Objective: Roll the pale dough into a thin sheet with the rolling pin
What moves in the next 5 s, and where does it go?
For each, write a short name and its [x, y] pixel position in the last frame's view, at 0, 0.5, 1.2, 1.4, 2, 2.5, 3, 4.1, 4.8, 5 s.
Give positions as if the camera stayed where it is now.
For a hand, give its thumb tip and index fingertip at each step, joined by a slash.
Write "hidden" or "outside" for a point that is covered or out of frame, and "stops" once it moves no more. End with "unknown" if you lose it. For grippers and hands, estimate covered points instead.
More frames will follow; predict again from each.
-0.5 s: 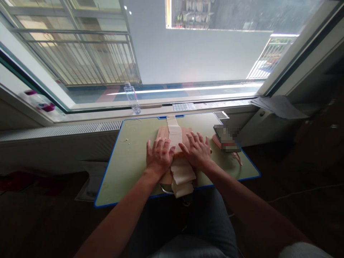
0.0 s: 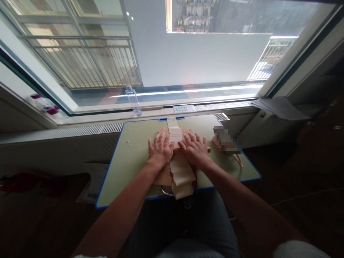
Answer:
wooden rolling pin: [179, 150] [176, 142] [178, 142] [179, 144] [179, 140] [178, 134] [178, 137] [179, 140] [177, 132] [177, 134]
left hand: [172, 143]/[170, 136] [173, 128]/[169, 123] [173, 129]/[170, 126] [174, 138]/[172, 131] [173, 135]/[170, 129] [173, 122]/[168, 117] [172, 127]/[170, 121] [174, 135]/[171, 128] [172, 118]/[167, 115] [172, 122]/[169, 118]
right hand: [180, 143]/[184, 135] [176, 127]/[183, 123] [180, 137]/[183, 133] [181, 140]/[185, 134] [180, 134]/[184, 128] [176, 121]/[183, 119] [179, 126]/[184, 121] [180, 134]/[184, 128] [178, 117]/[183, 117] [179, 121]/[184, 119]

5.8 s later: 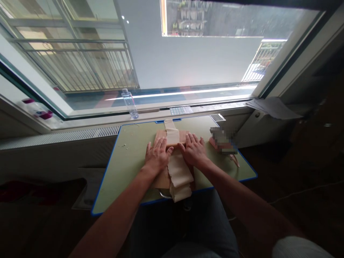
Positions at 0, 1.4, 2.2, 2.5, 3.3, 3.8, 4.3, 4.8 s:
wooden rolling pin: [175, 146] [177, 148] [192, 140] [192, 140] [191, 140] [174, 146] [169, 147] [169, 145]
left hand: [171, 147]/[168, 138] [163, 141]/[164, 140] [171, 134]/[169, 132] [173, 137]/[171, 137] [172, 124]/[171, 124] [162, 128]/[162, 128] [163, 136]/[162, 132] [163, 132]/[161, 129]
right hand: [180, 143]/[186, 135] [185, 153]/[186, 150] [196, 151]/[196, 155] [197, 151]/[196, 155] [196, 151]/[196, 154] [181, 150]/[183, 147] [174, 136]/[176, 132] [175, 131]/[179, 126]

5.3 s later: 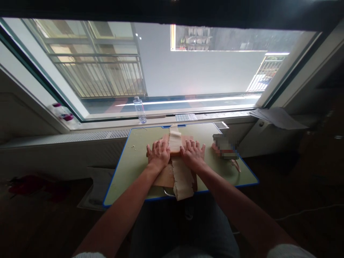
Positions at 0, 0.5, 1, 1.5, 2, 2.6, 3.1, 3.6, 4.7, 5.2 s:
wooden rolling pin: [175, 154] [173, 147] [173, 144] [174, 155] [174, 151] [173, 142] [173, 143] [174, 151] [171, 143] [171, 142]
left hand: [168, 147]/[167, 142] [170, 135]/[168, 131] [171, 128]/[167, 126] [171, 150]/[169, 143] [173, 147]/[170, 140] [174, 128]/[170, 124] [173, 129]/[170, 126] [173, 148]/[170, 141] [171, 129]/[167, 127] [171, 129]/[168, 127]
right hand: [182, 147]/[187, 140] [180, 134]/[185, 130] [179, 128]/[185, 126] [182, 149]/[186, 142] [180, 145]/[186, 139] [180, 126]/[185, 125] [181, 129]/[186, 127] [182, 147]/[186, 141] [176, 126]/[181, 123] [176, 123]/[181, 124]

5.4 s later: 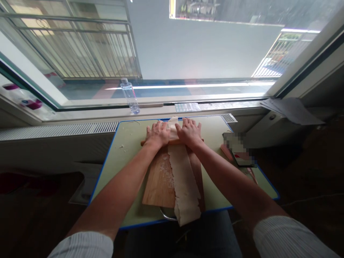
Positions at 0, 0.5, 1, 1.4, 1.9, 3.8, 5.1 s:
wooden rolling pin: [171, 143] [172, 152] [172, 141] [172, 135] [171, 134] [171, 132] [169, 156]
left hand: [170, 129]/[168, 124] [169, 144]/[166, 135] [172, 135]/[168, 128] [172, 122]/[168, 118] [173, 120]/[168, 117] [172, 118]/[168, 117] [171, 147]/[169, 138]
right hand: [177, 123]/[183, 120] [180, 149]/[185, 138] [178, 133]/[184, 126] [177, 121]/[182, 118] [176, 119]/[182, 119] unknown

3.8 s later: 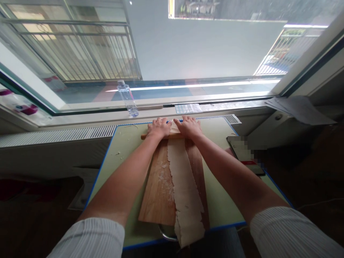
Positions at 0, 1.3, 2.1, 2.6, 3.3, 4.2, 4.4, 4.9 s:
wooden rolling pin: [171, 136] [169, 162] [166, 150] [170, 162] [171, 163] [170, 149] [170, 153] [169, 185]
left hand: [171, 121]/[167, 120] [171, 153]/[168, 143] [170, 130]/[166, 129] [173, 156]/[170, 146] [175, 158]/[172, 145] [173, 134]/[170, 127] [174, 143]/[170, 133] [174, 200]/[170, 174]

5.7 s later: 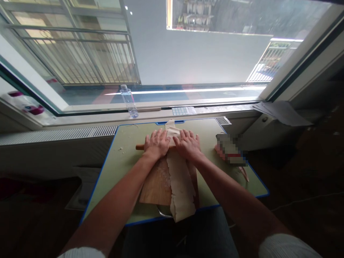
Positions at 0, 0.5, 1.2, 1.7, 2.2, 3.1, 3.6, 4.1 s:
wooden rolling pin: [166, 148] [167, 139] [166, 149] [165, 162] [163, 151] [162, 140] [164, 151] [167, 166]
left hand: [169, 137]/[166, 130] [169, 122]/[167, 123] [169, 140]/[166, 133] [164, 167]/[162, 152] [167, 146]/[163, 137] [165, 126]/[163, 123] [169, 149]/[166, 141] [167, 169]/[170, 163]
right hand: [174, 137]/[181, 130] [178, 120]/[181, 121] [176, 140]/[181, 133] [180, 160]/[184, 148] [175, 139]/[180, 133] [173, 121]/[177, 121] [176, 143]/[181, 135] [182, 169]/[182, 159]

